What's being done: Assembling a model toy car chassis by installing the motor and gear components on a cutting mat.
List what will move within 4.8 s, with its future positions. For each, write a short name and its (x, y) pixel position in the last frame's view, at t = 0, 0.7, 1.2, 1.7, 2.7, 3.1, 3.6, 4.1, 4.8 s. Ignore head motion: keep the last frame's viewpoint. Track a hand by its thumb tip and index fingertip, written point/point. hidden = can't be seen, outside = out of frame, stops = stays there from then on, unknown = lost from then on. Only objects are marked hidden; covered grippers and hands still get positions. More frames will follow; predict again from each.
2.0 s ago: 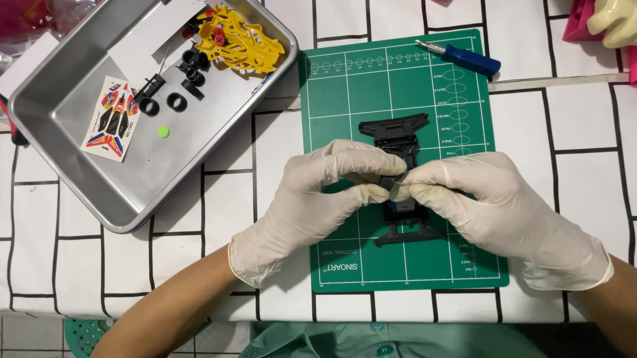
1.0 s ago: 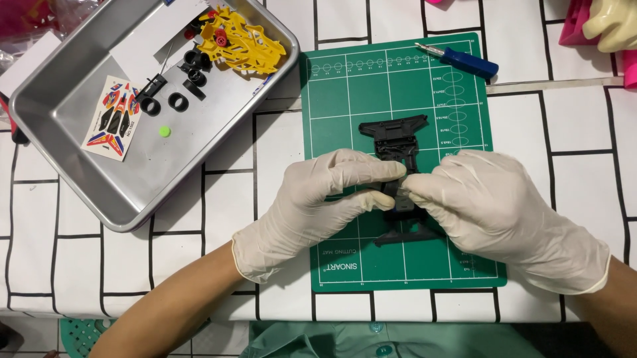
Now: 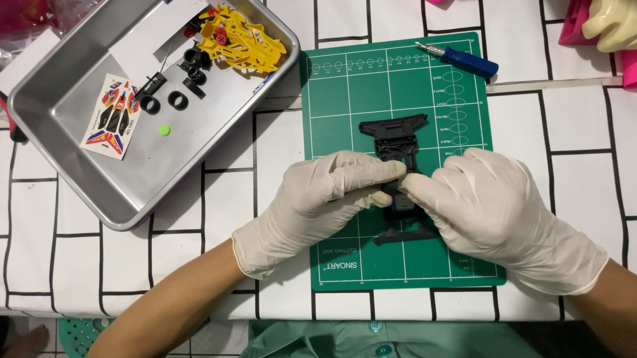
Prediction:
left hand: (387, 200)/(395, 166) (388, 203)/(395, 168) (385, 195)/(398, 172) (389, 206)/(392, 169) (388, 209)/(392, 174) (387, 198)/(398, 176) (388, 206)/(394, 177) (395, 189)/(405, 200) (386, 206)/(396, 177)
right hand: (433, 182)/(410, 178) (415, 193)/(406, 190) (411, 201)/(403, 194) (444, 180)/(408, 171) (421, 189)/(407, 186) (409, 200)/(395, 204) (441, 183)/(409, 178) (406, 200)/(392, 207) (411, 192)/(402, 193)

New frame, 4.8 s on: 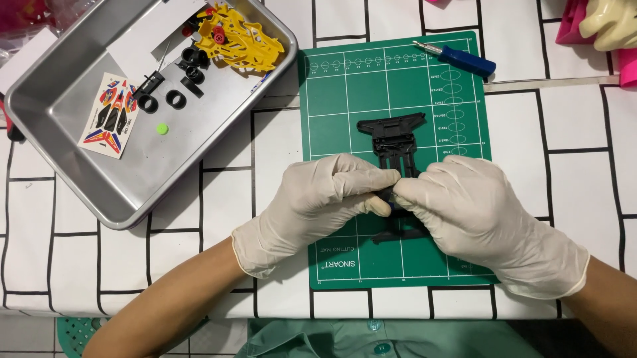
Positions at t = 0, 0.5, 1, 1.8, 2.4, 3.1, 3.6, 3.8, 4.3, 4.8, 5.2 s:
small black wheel hub: (385, 193) (388, 186) (388, 182) (396, 189) (393, 184) (390, 188) (403, 172) (403, 174) (405, 169) (412, 177) (406, 189)
black rubber tire: (191, 87) (191, 87) (191, 87) (191, 87) (191, 87) (191, 87) (198, 78) (201, 74) (210, 64) (371, 168) (390, 190)
thin metal axle: hidden hidden (397, 181) (400, 170) (403, 162) hidden hidden hidden hidden hidden hidden
left hand: (384, 205)/(393, 175) (388, 197)/(396, 172) (388, 197)/(393, 162) (394, 203)/(400, 175) (388, 199)/(387, 174) (393, 212)/(394, 172) (208, 90)/(177, 74) (200, 95)/(181, 71) (218, 83)/(202, 52) (370, 178)/(375, 145) (386, 205)/(394, 172)
right hand: (408, 190)/(399, 191) (416, 178)/(405, 177) (402, 178)/(407, 174) (408, 188)/(411, 170) (392, 195)/(403, 164) (406, 199)/(406, 193) (409, 183)/(406, 166) (408, 184)/(406, 167) (413, 180)/(408, 167) (412, 186)/(413, 169) (410, 193)/(407, 180)

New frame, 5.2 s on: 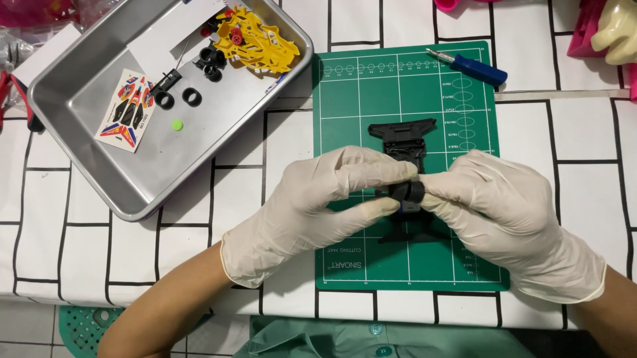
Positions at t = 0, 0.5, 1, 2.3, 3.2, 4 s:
left hand: (395, 206)/(404, 174) (398, 212)/(412, 176) (389, 206)/(415, 174) (400, 225)/(411, 181) stops
right hand: (419, 195)/(416, 183) (419, 196)/(420, 187) (417, 196)/(420, 185) (413, 201)/(414, 195) (416, 204)/(419, 197) (419, 198)/(420, 194)

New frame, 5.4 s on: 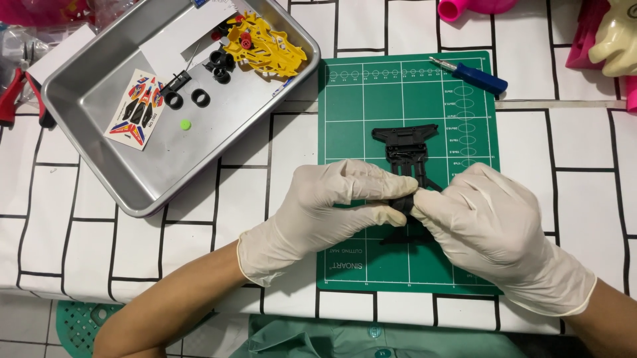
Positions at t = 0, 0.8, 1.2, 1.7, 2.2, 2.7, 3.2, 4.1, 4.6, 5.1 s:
left hand: (402, 228)/(404, 185) (400, 225)/(406, 189) (402, 223)/(405, 183) (402, 222)/(404, 183) (399, 225)/(405, 191) (400, 218)/(415, 180) (395, 205)/(409, 187) (392, 203)/(405, 194) (400, 221)/(405, 188) (394, 200)/(409, 183)
right hand: (416, 199)/(414, 195) (416, 200)/(419, 200) (420, 191)/(418, 195) (419, 191)/(414, 191) (416, 199)/(416, 198) (420, 198)/(423, 193) (411, 203)/(416, 198) (415, 210)/(418, 210) (414, 215)/(416, 206) (417, 199)/(421, 199)

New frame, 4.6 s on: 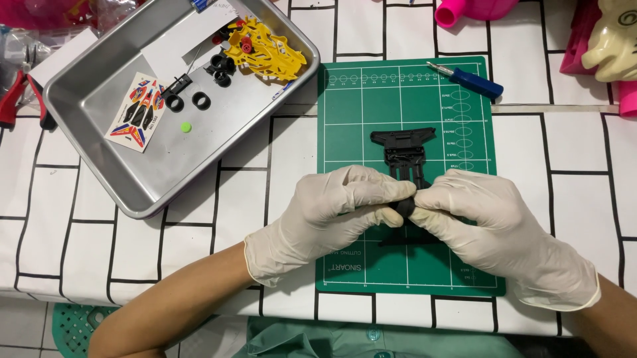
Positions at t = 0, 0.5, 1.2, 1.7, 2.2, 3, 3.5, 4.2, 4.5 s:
left hand: (398, 223)/(404, 189) (392, 202)/(407, 185) (391, 194)/(405, 186) (391, 222)/(393, 197) (383, 205)/(395, 195) (393, 220)/(397, 195) (393, 230)/(399, 200) (396, 198)/(392, 214) (394, 200)/(394, 212)
right hand: (412, 217)/(415, 208) (415, 201)/(420, 200) (413, 205)/(419, 204) stops

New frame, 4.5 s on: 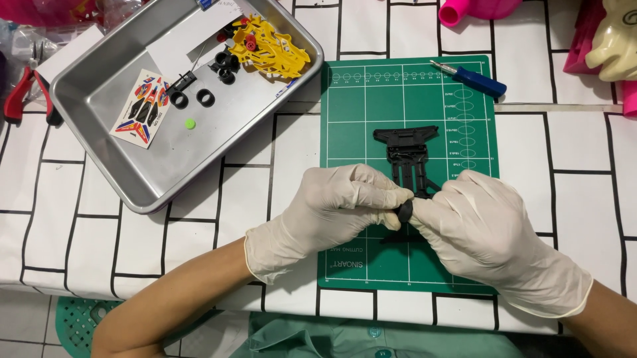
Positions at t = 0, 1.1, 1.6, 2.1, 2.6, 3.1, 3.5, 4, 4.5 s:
black rubber tire: (404, 211) (410, 196) (405, 209) (409, 197) (410, 195) (410, 196) (407, 201) (409, 194) (409, 193)
left hand: (397, 199)/(397, 211) (401, 213)/(409, 180) (399, 220)/(403, 196) (404, 219)/(405, 184) (400, 212)/(408, 176) (400, 210)/(411, 175) (395, 213)/(407, 188) (401, 208)/(407, 177) (404, 214)/(411, 175)
right hand: (413, 204)/(424, 212) (417, 198)/(425, 193) (411, 201)/(428, 212) (416, 199)/(422, 191) (417, 196)/(425, 190) (419, 197)/(427, 191) (412, 197)/(427, 202) (417, 197)/(421, 184) (421, 192)/(423, 183)

